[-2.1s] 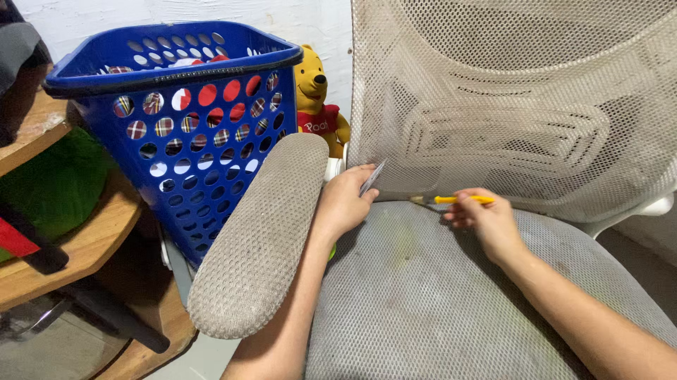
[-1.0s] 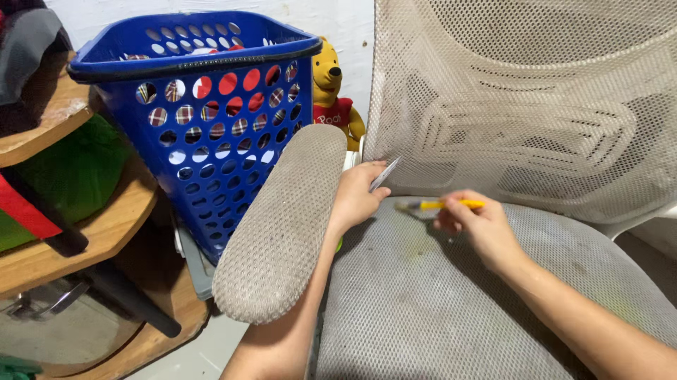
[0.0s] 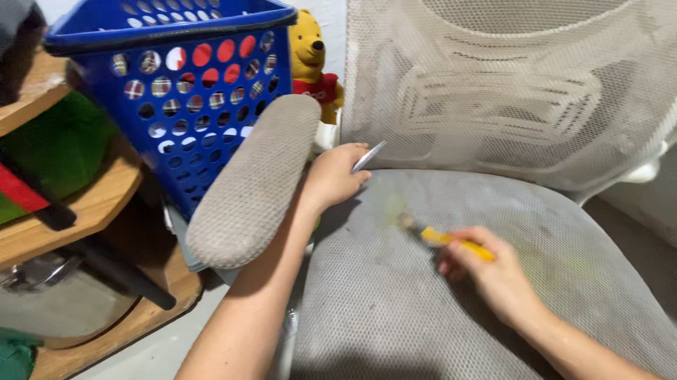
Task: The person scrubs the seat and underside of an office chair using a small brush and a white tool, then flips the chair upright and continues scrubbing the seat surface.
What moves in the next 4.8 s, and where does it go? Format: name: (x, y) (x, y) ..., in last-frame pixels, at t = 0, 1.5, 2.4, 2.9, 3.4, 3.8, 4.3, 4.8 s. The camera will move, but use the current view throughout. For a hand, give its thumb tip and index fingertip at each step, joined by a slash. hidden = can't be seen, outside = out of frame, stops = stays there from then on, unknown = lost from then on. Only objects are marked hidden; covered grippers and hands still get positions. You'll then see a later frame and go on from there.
yellow-handled paintbrush: (444, 239) (414, 223) (534, 197) (529, 191) (634, 220) (584, 203) (588, 205) (581, 200)
green-handled scissors: (350, 173) (353, 177) (365, 188) (397, 236) (395, 228) (391, 233) (460, 312) (457, 320)
left hand: (369, 175)/(370, 156) (372, 181)/(374, 161) (383, 196)/(385, 178) (418, 258)/(417, 219) (419, 257)/(412, 220) (413, 258)/(409, 207) (509, 343)/(480, 295) (506, 345)/(483, 286)
right hand: (456, 248)/(446, 247) (427, 232)/(415, 227) (538, 200)/(527, 201) (528, 198)/(522, 196) (620, 215)/(623, 208) (583, 212)/(581, 204) (592, 197)/(588, 191) (584, 204)/(576, 199)

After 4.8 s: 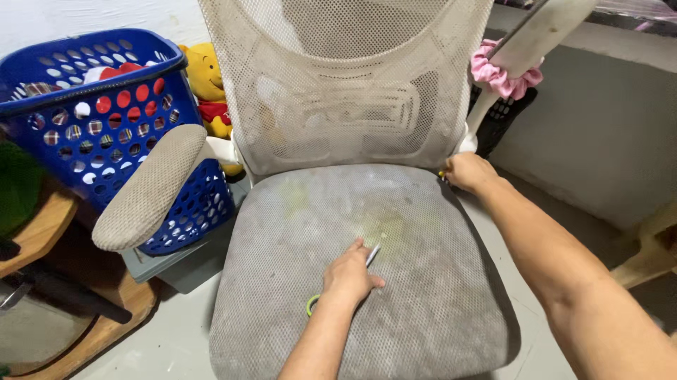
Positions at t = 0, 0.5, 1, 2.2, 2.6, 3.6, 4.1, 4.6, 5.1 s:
yellow-handled paintbrush: (443, 174) (442, 162) (471, 184) (488, 324) (472, 379) outside outside outside outside
green-handled scissors: (348, 277) (349, 276) (349, 277) (355, 271) (353, 276) (387, 290) stops
left hand: (380, 287)/(367, 249) (382, 286)/(368, 248) (382, 286)/(369, 247) (379, 281)/(366, 248) (383, 282)/(370, 247) (422, 320)/(406, 272) (421, 320)/(405, 274) (422, 318)/(408, 265) (424, 319)/(412, 264)
right hand: (443, 177)/(441, 174) (436, 173)/(439, 167) (468, 176)/(475, 175) (493, 333)/(486, 322) outside outside outside outside outside

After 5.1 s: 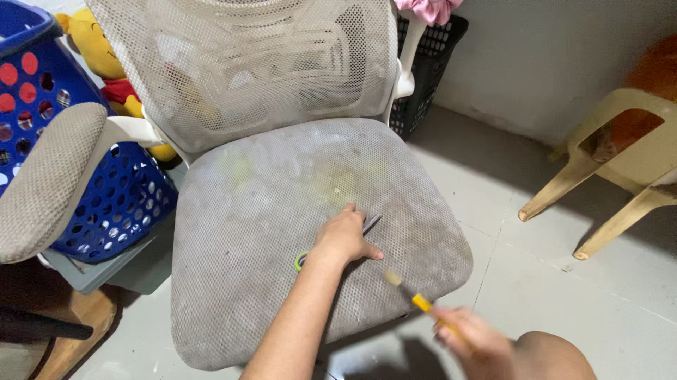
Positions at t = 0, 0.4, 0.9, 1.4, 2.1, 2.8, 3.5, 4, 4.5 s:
yellow-handled paintbrush: (427, 308) (417, 293) (466, 222) (451, 212) (428, 190) (394, 171) (320, 182) (285, 195) (321, 261)
green-handled scissors: (340, 240) (338, 239) (334, 237) (331, 237) (318, 236) (242, 236) (200, 241) (200, 235) (203, 235)
left hand: (379, 261)/(362, 212) (378, 261)/(361, 215) (369, 249)/(359, 213) (362, 234)/(358, 215) (347, 234)/(344, 220) (282, 240)/(269, 210) (238, 244)/(224, 214) stops
right hand: (443, 331)/(437, 310) (436, 318)/(437, 304) (465, 249)/(464, 235) (451, 230)/(451, 215) (420, 207)/(420, 195) (389, 186)/(386, 177) (319, 196)/(314, 190) (290, 209)/(285, 202) (335, 268)/(326, 254)

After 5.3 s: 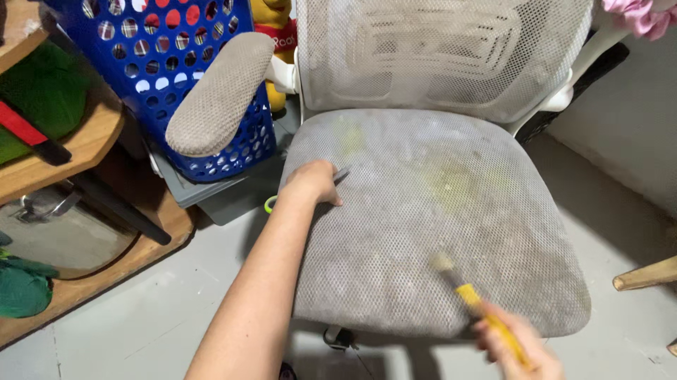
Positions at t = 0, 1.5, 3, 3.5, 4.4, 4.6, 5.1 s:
yellow-handled paintbrush: (478, 306) (385, 356) (358, 196) (323, 206) (309, 146) (309, 251) (382, 340)
green-handled scissors: (309, 189) (321, 206) (280, 184) (276, 188) (271, 194) (268, 192) (303, 204)
left hand: (338, 206)/(332, 183) (342, 222)/(337, 202) (298, 186)/(293, 161) (289, 178)/(286, 164) (279, 179)/(277, 176) (274, 179)/(272, 177) (317, 207)/(323, 195)
right hand: (477, 322)/(473, 309) (387, 360)/outside (351, 212)/(348, 205) (337, 194)/(331, 192) (307, 146)/(308, 153) (320, 247)/(317, 252) (398, 361)/(389, 344)

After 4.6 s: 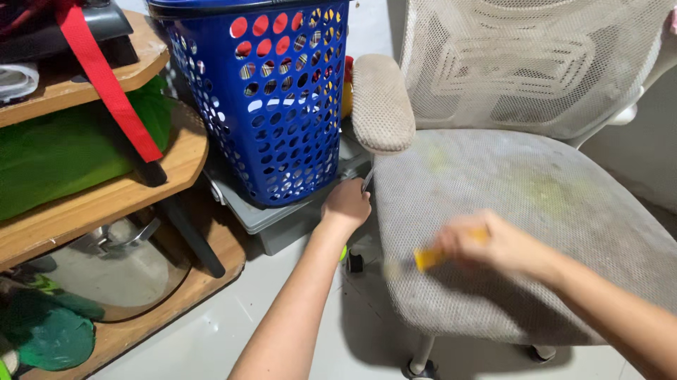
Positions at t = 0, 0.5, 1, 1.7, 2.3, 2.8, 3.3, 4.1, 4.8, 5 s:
yellow-handled paintbrush: (436, 254) (520, 341) (662, 310) (620, 232) (635, 256) (667, 276) outside outside outside (582, 340)
green-handled scissors: (359, 206) (409, 214) (474, 237) (533, 242) (535, 251) (522, 286) (513, 314) (636, 258) (646, 232) (645, 229)
grey mesh office chair: (497, 174) (497, 174) (497, 174) (497, 174) (497, 174) (497, 174) (504, 185) (575, 190) (584, 179) (583, 180)
left hand: (367, 193)/(362, 192) (426, 215)/(427, 205) (508, 242)/(504, 234) (560, 250)/(565, 212) (575, 263)/(569, 233) (581, 349)/(563, 268) (527, 329)/(564, 288) (676, 347)/outside outside outside
right hand: (450, 249)/(442, 255) (544, 360)/(529, 345) (663, 295)/(651, 285) (639, 238)/(636, 231) (647, 260)/(627, 255) (675, 266)/(653, 263) (671, 274)/(640, 271) outside (668, 290)/(653, 280) (578, 321)/(576, 330)

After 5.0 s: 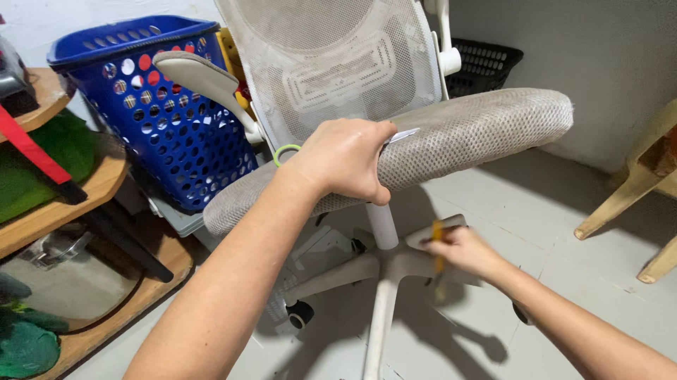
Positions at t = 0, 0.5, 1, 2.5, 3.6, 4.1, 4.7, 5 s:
yellow-handled paintbrush: (438, 259) (484, 281) (541, 314) outside (487, 356) (472, 327) (483, 332) (514, 343)
green-handled scissors: (344, 146) (357, 166) (378, 172) (335, 163) (405, 145) (328, 197) (350, 261) (316, 248)
grey mesh office chair: (372, 129) (383, 137) (399, 160) (379, 132) (414, 137) (424, 115) stops
left hand: (380, 198)/(387, 145) (396, 217)/(398, 167) (428, 233)/(419, 175) (393, 222)/(402, 151) (448, 150)/(464, 124) (339, 194)/(342, 191) (356, 273)/(352, 255) (334, 241)/(340, 241)
right hand: (430, 244)/(436, 253) (449, 299)/(464, 284) (511, 328)/(515, 314) outside/(486, 372) (455, 356)/(456, 350) (427, 330)/(417, 310) (467, 317)/(468, 289) (464, 318)/(470, 301)

